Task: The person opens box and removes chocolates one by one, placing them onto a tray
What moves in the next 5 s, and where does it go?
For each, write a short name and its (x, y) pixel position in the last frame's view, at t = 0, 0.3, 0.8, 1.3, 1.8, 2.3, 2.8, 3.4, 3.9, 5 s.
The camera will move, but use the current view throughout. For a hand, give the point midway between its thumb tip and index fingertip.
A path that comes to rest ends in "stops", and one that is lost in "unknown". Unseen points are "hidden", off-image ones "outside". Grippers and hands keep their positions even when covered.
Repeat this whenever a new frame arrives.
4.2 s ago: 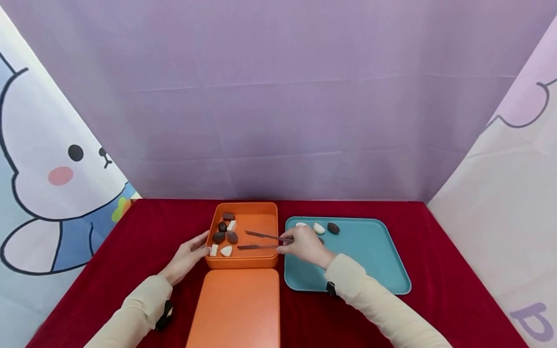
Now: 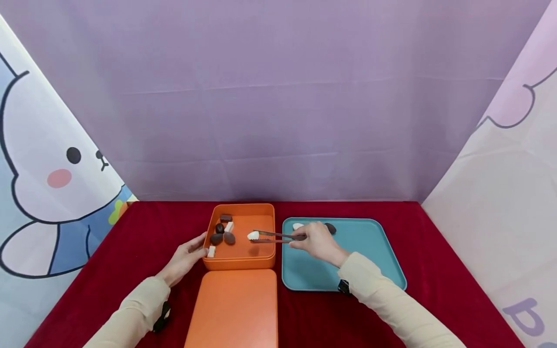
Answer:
brown tongs: (278, 238) (285, 233) (302, 232) (319, 232) (332, 235) (345, 239) (355, 243) (358, 247) (357, 247) (362, 237)
white heart-shaped chocolate: (253, 235) (259, 230) (276, 227) (292, 227) (306, 229) (320, 231) (329, 234) (331, 239) stops
right hand: (288, 244) (294, 240) (311, 240) (327, 240) (340, 244) (355, 246) (364, 250) (365, 255) (365, 255) (372, 243)

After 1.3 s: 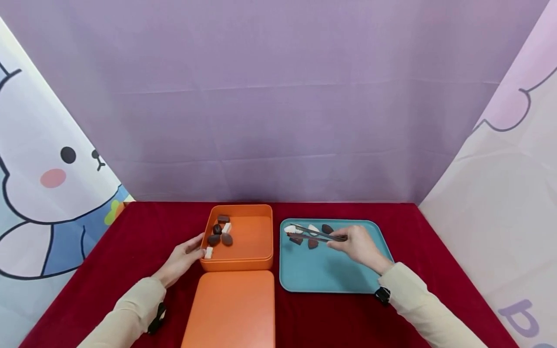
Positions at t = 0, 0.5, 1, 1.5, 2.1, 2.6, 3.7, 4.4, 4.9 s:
brown tongs: (317, 234) (331, 237) (344, 241) (354, 245) (356, 249) (356, 249) (361, 239) (312, 220) (279, 225)
white heart-shaped chocolate: (290, 229) (304, 231) (319, 233) (328, 236) (330, 241) stops
right hand: (325, 242) (338, 246) (354, 249) (363, 253) (364, 257) (364, 257) (371, 245) (321, 228) (287, 233)

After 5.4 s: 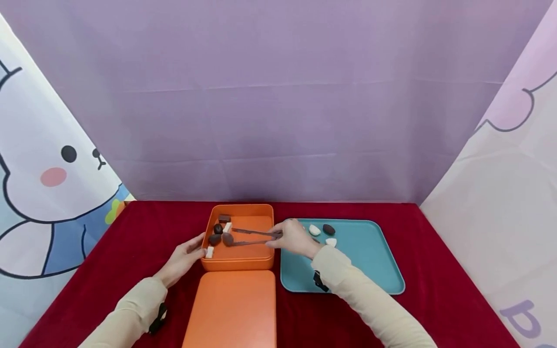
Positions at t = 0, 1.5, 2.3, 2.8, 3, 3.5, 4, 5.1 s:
brown tongs: (256, 237) (236, 250) (240, 244) (246, 241) (250, 238) (266, 234) (308, 226) (369, 233)
white rectangular chocolate: (210, 252) (210, 252) (217, 246) (223, 241) (225, 237) (241, 229) (281, 219) (344, 218)
right hand: (264, 242) (241, 251) (247, 246) (254, 243) (258, 241) (275, 240) (317, 233) (378, 241)

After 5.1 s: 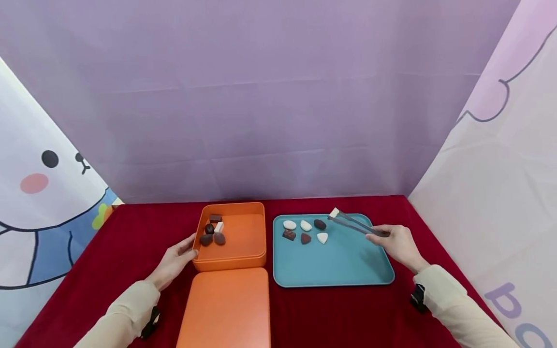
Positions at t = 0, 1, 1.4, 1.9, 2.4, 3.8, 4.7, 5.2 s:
brown tongs: (359, 226) (361, 231) (359, 232) (359, 231) (362, 229) (302, 212) (267, 225) (258, 227)
right hand: (368, 233) (368, 238) (365, 239) (367, 239) (372, 237) (309, 221) (276, 231) (267, 233)

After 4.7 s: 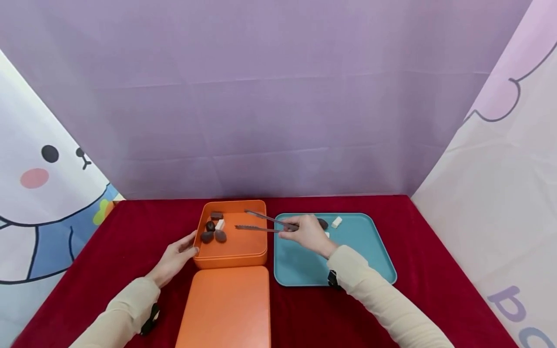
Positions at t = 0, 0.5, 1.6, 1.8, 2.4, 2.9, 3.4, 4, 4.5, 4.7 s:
brown tongs: (268, 223) (259, 226) (243, 235) (241, 236) (238, 236) (238, 237) (237, 237) (238, 235) (243, 234) (245, 234)
right hand: (277, 230) (268, 232) (249, 239) (248, 240) (244, 240) (244, 241) (242, 241) (243, 238) (248, 239) (251, 239)

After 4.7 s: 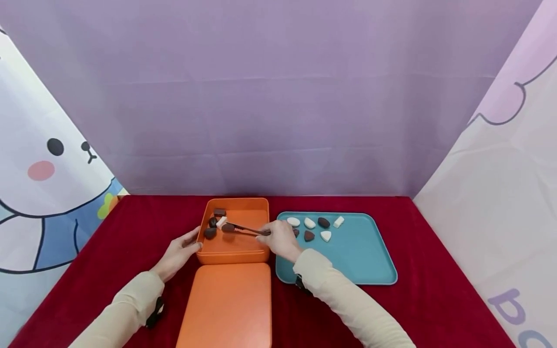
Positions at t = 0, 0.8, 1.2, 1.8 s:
brown tongs: (248, 231) (269, 225) (290, 223) (315, 231)
brown oval chocolate: (228, 228) (246, 220) (264, 216) (288, 223)
right hand: (254, 236) (276, 233) (295, 232) (322, 241)

